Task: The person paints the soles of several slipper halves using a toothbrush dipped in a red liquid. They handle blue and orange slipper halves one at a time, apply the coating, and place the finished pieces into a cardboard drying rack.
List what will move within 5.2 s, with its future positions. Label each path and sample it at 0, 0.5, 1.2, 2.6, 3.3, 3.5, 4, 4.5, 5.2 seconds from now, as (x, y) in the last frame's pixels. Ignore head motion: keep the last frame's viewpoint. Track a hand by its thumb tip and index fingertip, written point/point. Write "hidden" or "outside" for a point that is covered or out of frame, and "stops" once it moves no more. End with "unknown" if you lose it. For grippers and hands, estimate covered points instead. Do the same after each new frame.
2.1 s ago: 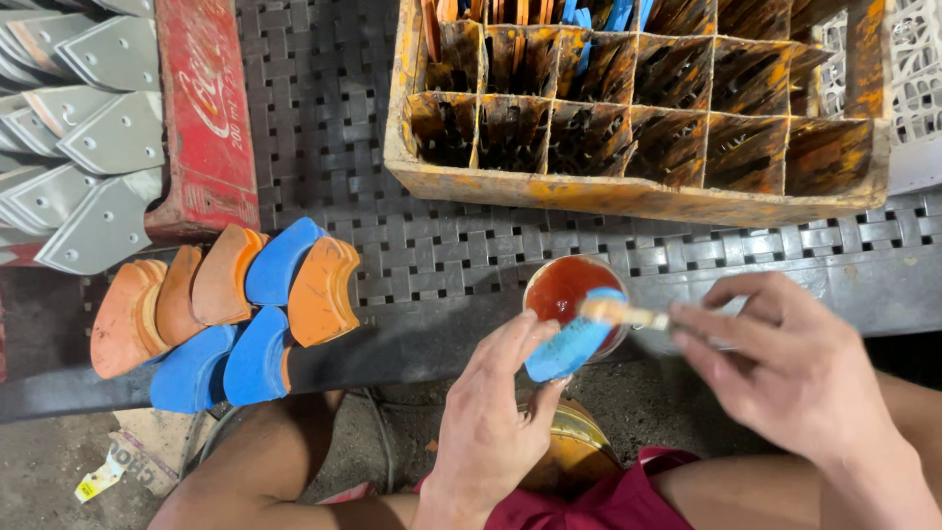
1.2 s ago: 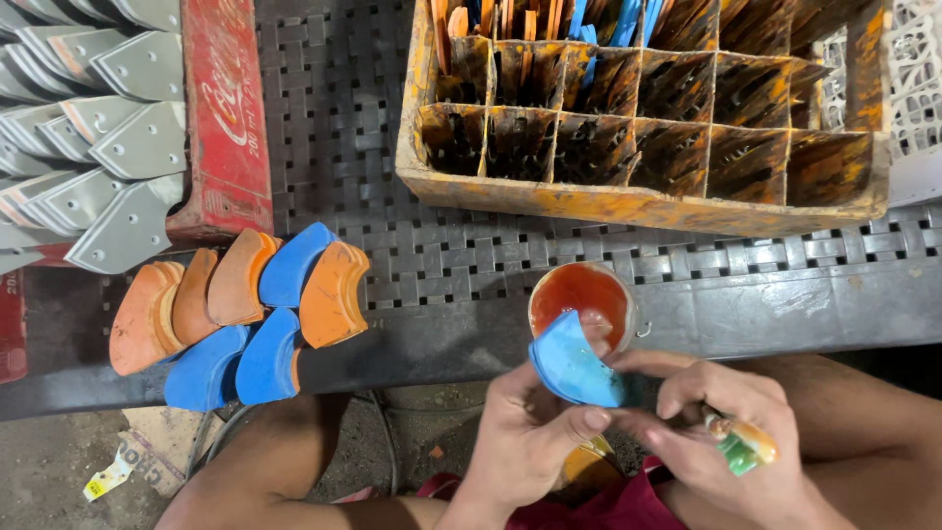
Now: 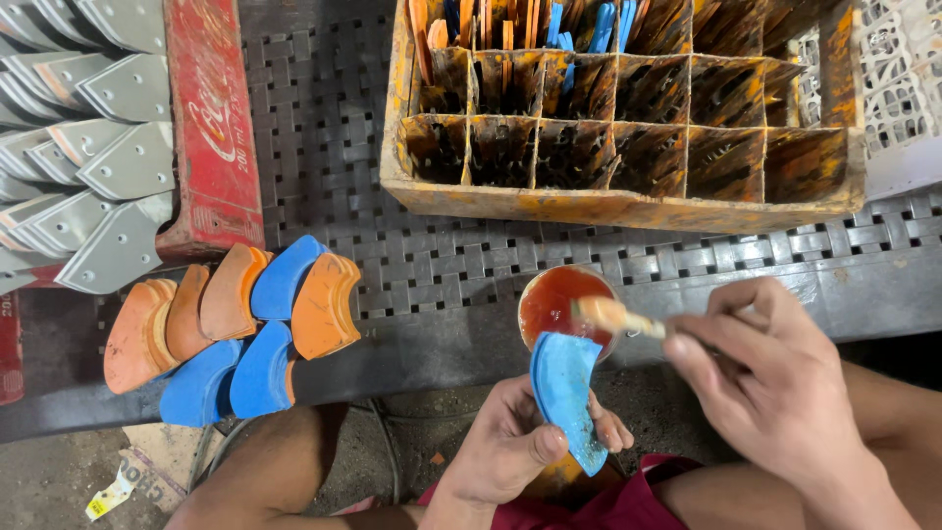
green and white toothbrush: (659, 330) (643, 357) (631, 368) (673, 323) (753, 280) (697, 344) (731, 415) hidden hidden
blue slipper half: (567, 395) (560, 391) (554, 335) (564, 347) (530, 344) (485, 366) (531, 384) (729, 66) (682, 31)
left hand: (555, 440)/(598, 414) (550, 432)/(592, 402) (559, 376)/(529, 338) (561, 384)/(537, 346) (551, 377)/(518, 334) (528, 391)/(534, 331) (541, 410)/(574, 359) (572, 410)/(607, 344) (577, 385)/(600, 382)
right hand: (659, 354)/(664, 328) (649, 363)/(651, 341) (647, 380)/(652, 348) (667, 343)/(681, 320) (748, 301)/(731, 271) (653, 389)/(649, 329) (602, 403)/(614, 356) (796, 75)/(814, 38) (686, 7)/(686, 7)

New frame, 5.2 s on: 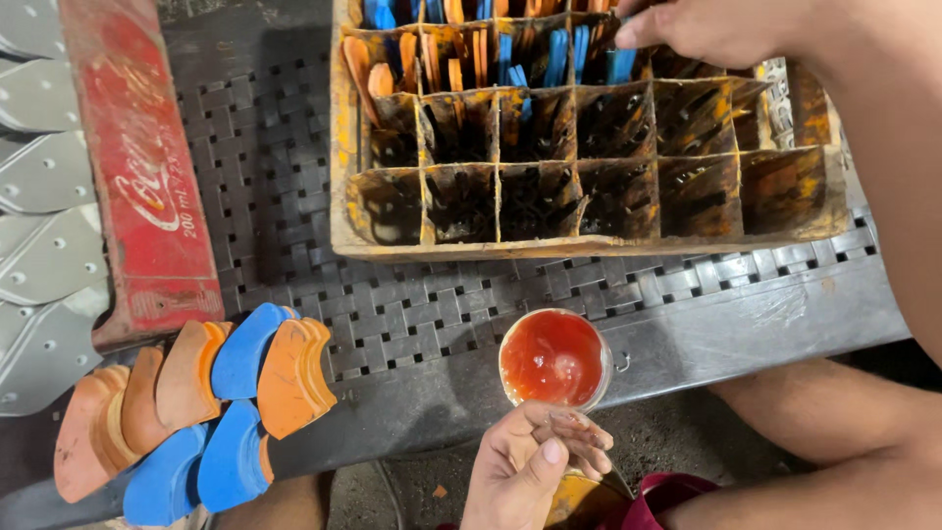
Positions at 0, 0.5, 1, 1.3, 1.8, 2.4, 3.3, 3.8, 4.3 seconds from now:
green and white toothbrush: hidden hidden hidden (301, 357) (294, 368) (515, 393) (665, 376) (659, 368) (580, 400)
blue slipper half: (621, 62) (622, 62) hidden hidden hidden (583, 113) stops
orange slipper half: (290, 378) (290, 378) (290, 378) (290, 378) (295, 354) (410, 391) (583, 431) (550, 406) (396, 348)
left hand: (553, 441)/(578, 431) (552, 439)/(576, 430) (568, 507)/(582, 498) outside outside/(522, 515) (420, 458)/(438, 441) (581, 517)/(546, 469) (539, 485)/(516, 432) (422, 430)/(391, 392)
right hand: (627, 27)/(628, 26) (643, 38)/(642, 35) (544, 128)/(554, 102) (306, 410)/(334, 362) (300, 408)/(327, 359) (471, 451)/(481, 419) (587, 416)/(584, 341) (631, 400)/(643, 338) (597, 416)/(613, 396)

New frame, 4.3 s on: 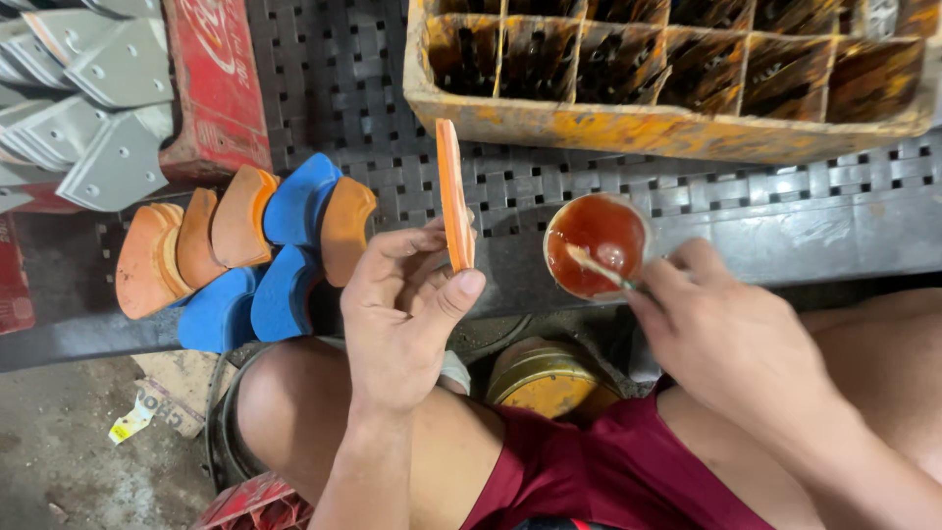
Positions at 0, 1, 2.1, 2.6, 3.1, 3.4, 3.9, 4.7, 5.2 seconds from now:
green and white toothbrush: (624, 283) (591, 344) (655, 217) (644, 233) (646, 231) (651, 249) (669, 227) (623, 346) (684, 330)
orange slipper half: (453, 196) (444, 200) (535, 242) (545, 258) (568, 242) (553, 231) (570, 245) (582, 278) (552, 264)
left hand: (472, 281)/(443, 243) (464, 285)/(434, 249) (508, 302)/(511, 245) (514, 322)/(515, 255) (552, 298)/(529, 228) (545, 289)/(500, 222) (549, 296)/(530, 232) (522, 325)/(556, 239) (577, 315)/(574, 243)
right hand: (640, 297)/(658, 280) (626, 352)/(621, 355) (648, 239)/(645, 211) (655, 237)/(657, 207) (680, 259)/(680, 232) (659, 270)/(657, 245) (690, 242)/(695, 220) (655, 315)/(632, 283) (608, 332)/(643, 304)

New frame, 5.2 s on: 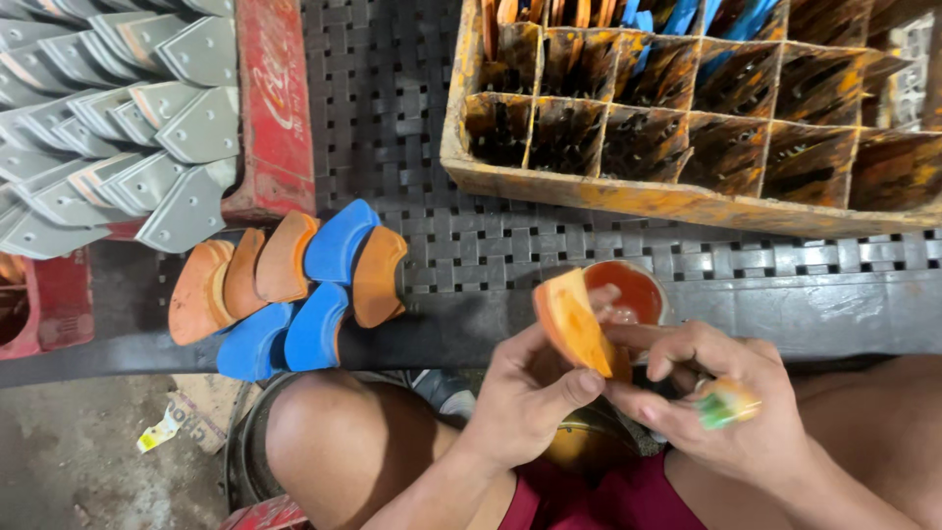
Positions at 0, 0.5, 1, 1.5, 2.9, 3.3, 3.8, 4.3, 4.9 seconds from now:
green and white toothbrush: (704, 400) (655, 345) (694, 316) (695, 283) (679, 307) (699, 278) (663, 328) (778, 254) (714, 362)
orange slipper half: (574, 322) (605, 357) (600, 356) (584, 347) (579, 298) (604, 315) (582, 297) (571, 298) (526, 312)
left hand: (593, 380)/(597, 304) (573, 392)/(623, 389) (576, 396)/(621, 390) (564, 386)/(610, 376) (565, 345)/(544, 297) (570, 355)/(563, 304) (567, 341)/(544, 295) (567, 341)/(538, 296) (528, 356)/(562, 306)
right hand: (626, 394)/(663, 369) (687, 342)/(678, 329) (691, 328)/(696, 322) (700, 319)/(705, 306) (686, 324)/(710, 312) (704, 304)/(730, 287) (674, 322)/(697, 306) (775, 301)/(781, 258) (590, 376)/(605, 321)

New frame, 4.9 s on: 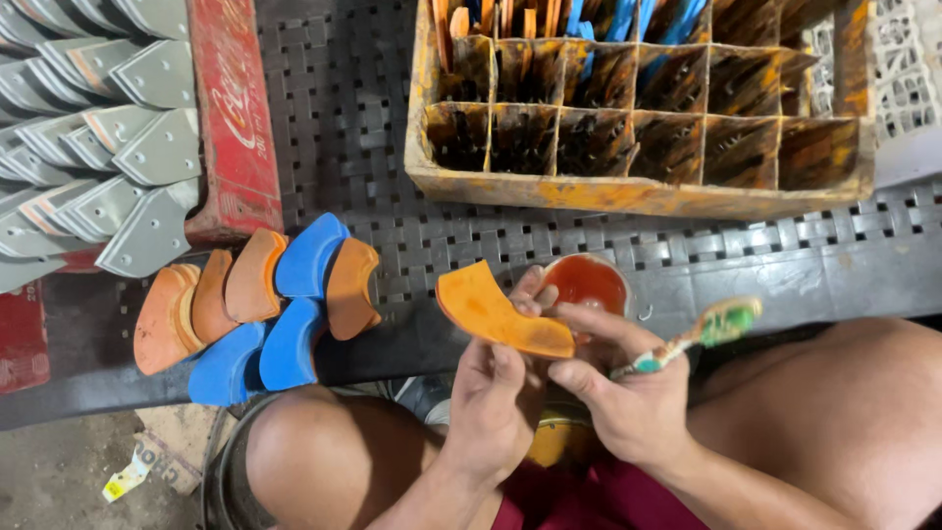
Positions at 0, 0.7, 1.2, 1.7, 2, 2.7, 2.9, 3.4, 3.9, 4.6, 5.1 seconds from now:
green and white toothbrush: (670, 350) hidden hidden (702, 9) (684, 21) (563, 157) (520, 204) (375, 299) (618, 288) (623, 316) (666, 302)
orange slipper half: (497, 317) (760, 21) (686, 32) (675, 40) stops
orange slipper half: (350, 289) (350, 289) (350, 289) (350, 289) (350, 289) (350, 289) (350, 289) (361, 280) (515, 296) (558, 310) (590, 324)
left hand: (502, 357)/(531, 310) (581, 385)/(591, 328) (579, 361)/(598, 349) (580, 361)/(598, 353) (582, 359)/(599, 352) (605, 388)/(617, 379) (583, 501)/(626, 488) outside/(564, 529) (462, 348)/(472, 327) (543, 347)/(533, 333) (578, 386)/(558, 351)
right hand: (561, 376)/(571, 323) (804, 33)/(792, 24) (706, 4)/(711, 24) (681, 40)/(699, 26) (716, 42)/(692, 35) (659, 21)/(670, 2) (492, 252)/(497, 228) (370, 329)/(400, 297) (530, 326)/(550, 320) (595, 342)/(587, 330) (603, 336)/(604, 269)

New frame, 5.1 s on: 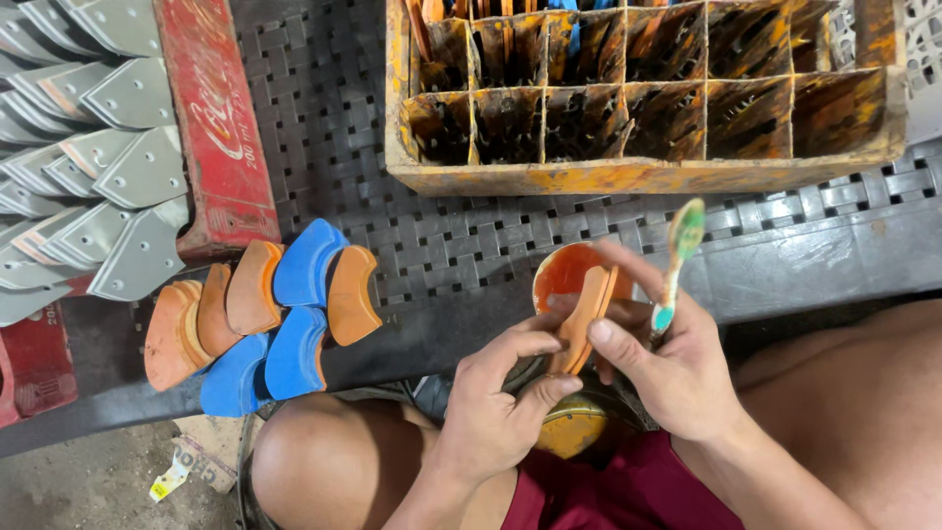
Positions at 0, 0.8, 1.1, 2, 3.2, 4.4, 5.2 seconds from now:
green and white toothbrush: (671, 287) (713, 269) (711, 295) (620, 344) (753, 283) (665, 262) (658, 256)
orange slipper half: (586, 317) (547, 300) (544, 296) (507, 289) (501, 289) (546, 319) (537, 288)
left hand: (577, 381)/(556, 344) (551, 357)/(523, 313) (545, 354)/(516, 307) (531, 350)/(491, 317) (491, 334)/(486, 283) (512, 384)/(526, 316) (543, 338)/(498, 285)
right hand: (602, 328)/(603, 253) (725, 300)/(745, 272) (716, 316)/(726, 292) (637, 368)/(645, 343) (747, 331)/(738, 287) (660, 290)/(655, 253) (668, 291)/(667, 270)

